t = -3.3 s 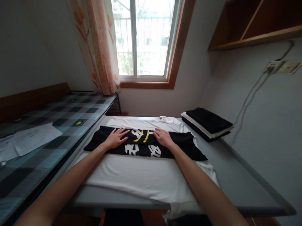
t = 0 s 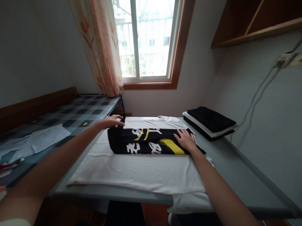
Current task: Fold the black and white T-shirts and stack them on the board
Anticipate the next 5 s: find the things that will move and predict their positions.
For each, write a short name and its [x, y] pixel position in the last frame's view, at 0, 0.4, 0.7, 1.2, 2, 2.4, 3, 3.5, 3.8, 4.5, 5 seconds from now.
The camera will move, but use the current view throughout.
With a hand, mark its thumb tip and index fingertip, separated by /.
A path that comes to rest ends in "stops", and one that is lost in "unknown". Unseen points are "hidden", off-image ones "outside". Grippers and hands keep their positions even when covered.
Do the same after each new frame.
black T-shirt with white and yellow print: [150, 141] [158, 142] [159, 142] [158, 141] [160, 142] [159, 142] [157, 141] [146, 141] stops
left hand: [125, 126]/[123, 122] [143, 137]/[142, 131] [147, 136]/[146, 130] [153, 139]/[152, 131] [153, 139]/[152, 131] [153, 138]/[152, 131] [154, 139]/[153, 132] [144, 133]/[147, 131] [146, 146]/[147, 139] [147, 151]/[144, 153] [149, 151]/[151, 151]
right hand: [175, 134]/[177, 130] [175, 134]/[177, 130] [175, 134]/[177, 130] [168, 139]/[168, 132] [187, 132]/[190, 130] [186, 131]/[189, 132] [179, 126]/[181, 124] [156, 126]/[156, 126] [153, 127]/[154, 127] [150, 127]/[150, 126] [163, 135]/[166, 129]

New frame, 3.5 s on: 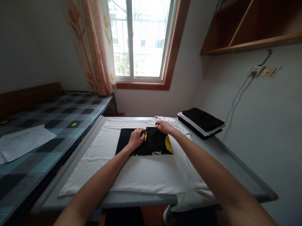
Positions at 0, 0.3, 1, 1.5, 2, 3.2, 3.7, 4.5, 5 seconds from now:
black T-shirt with white and yellow print: [145, 141] [145, 141] [143, 140] [145, 141] [144, 141] [144, 141] [146, 141] [154, 142] [141, 143]
left hand: [143, 134]/[146, 131] [146, 147]/[146, 139] [148, 152]/[145, 154] [150, 152]/[151, 152] [149, 152]/[151, 151] [150, 152]/[154, 143] [137, 134]/[138, 132] [141, 145]/[142, 138] [135, 134]/[132, 131]
right hand: [155, 127]/[154, 126] [151, 127]/[152, 128] [149, 128]/[148, 127] [161, 135]/[163, 129] [157, 147]/[155, 137] [162, 135]/[163, 135] [162, 134]/[162, 132] [170, 130]/[171, 131] [144, 139]/[142, 134]

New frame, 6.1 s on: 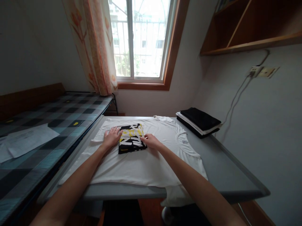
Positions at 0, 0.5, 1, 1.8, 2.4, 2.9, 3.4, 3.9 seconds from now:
black T-shirt with white and yellow print: [132, 139] [129, 138] [137, 130] [155, 131] [154, 132] [154, 133] [157, 132] [157, 132]
left hand: [122, 132]/[121, 129] [123, 127]/[119, 129] [127, 122]/[123, 121] [145, 138]/[148, 136] [150, 127]/[152, 126] [150, 133]/[149, 126] [158, 143]/[158, 139] [157, 136]/[157, 137]
right hand: [140, 138]/[143, 141] [134, 138]/[135, 138] [145, 131]/[145, 125] [165, 139]/[160, 136] [156, 128]/[155, 126] [159, 133]/[160, 127] [167, 129]/[167, 129] [172, 127]/[170, 134]

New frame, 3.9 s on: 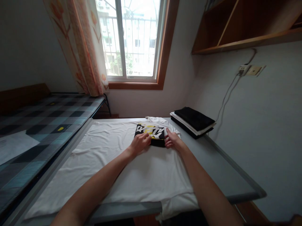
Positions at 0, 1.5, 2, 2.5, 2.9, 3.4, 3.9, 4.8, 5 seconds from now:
black T-shirt with white and yellow print: [151, 134] [190, 89] [192, 102] [194, 115] stops
white T-shirt: [131, 161] [131, 161] [131, 161] [131, 161] [136, 155] [135, 136] [132, 133] [134, 129] [134, 129]
left hand: [150, 140]/[150, 141] [147, 136]/[147, 138] [148, 138]/[146, 142] [147, 142]/[149, 139] [116, 151]/[115, 141] [118, 129]/[116, 124] [106, 140]/[103, 134] [105, 137]/[105, 132] [106, 139]/[106, 133]
right hand: [166, 129]/[164, 136] [198, 92]/[198, 89] unknown

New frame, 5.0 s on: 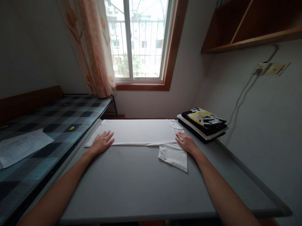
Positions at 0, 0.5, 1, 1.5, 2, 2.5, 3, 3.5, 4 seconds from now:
left hand: [113, 140]/[113, 133] [123, 144]/[125, 138] [164, 163]/[166, 156] [166, 159]/[164, 160] [166, 143]/[163, 146] [163, 147]/[165, 146] [152, 134]/[153, 130] [155, 135]/[155, 135] [161, 140]/[157, 133]
right hand: [177, 138]/[175, 135] [178, 140]/[179, 143] [180, 138]/[180, 141] [180, 142]/[182, 144] [183, 160]/[177, 150] [180, 151]/[179, 151] [173, 132]/[172, 131] [171, 132]/[171, 133] [163, 126]/[163, 126]

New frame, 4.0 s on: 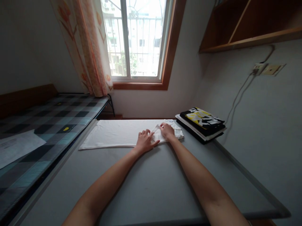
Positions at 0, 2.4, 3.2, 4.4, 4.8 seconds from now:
white T-shirt: [135, 132] [133, 136] [133, 136] [134, 138] [136, 149]
left hand: [159, 141]/[155, 133] [61, 141]/[65, 140] [81, 135]/[83, 135] [120, 146]/[121, 137] [112, 145]/[114, 138]
right hand: [161, 126]/[160, 126] [190, 141]/[186, 141] [177, 137]/[178, 138] [164, 142]/[163, 136] [170, 146]/[170, 145]

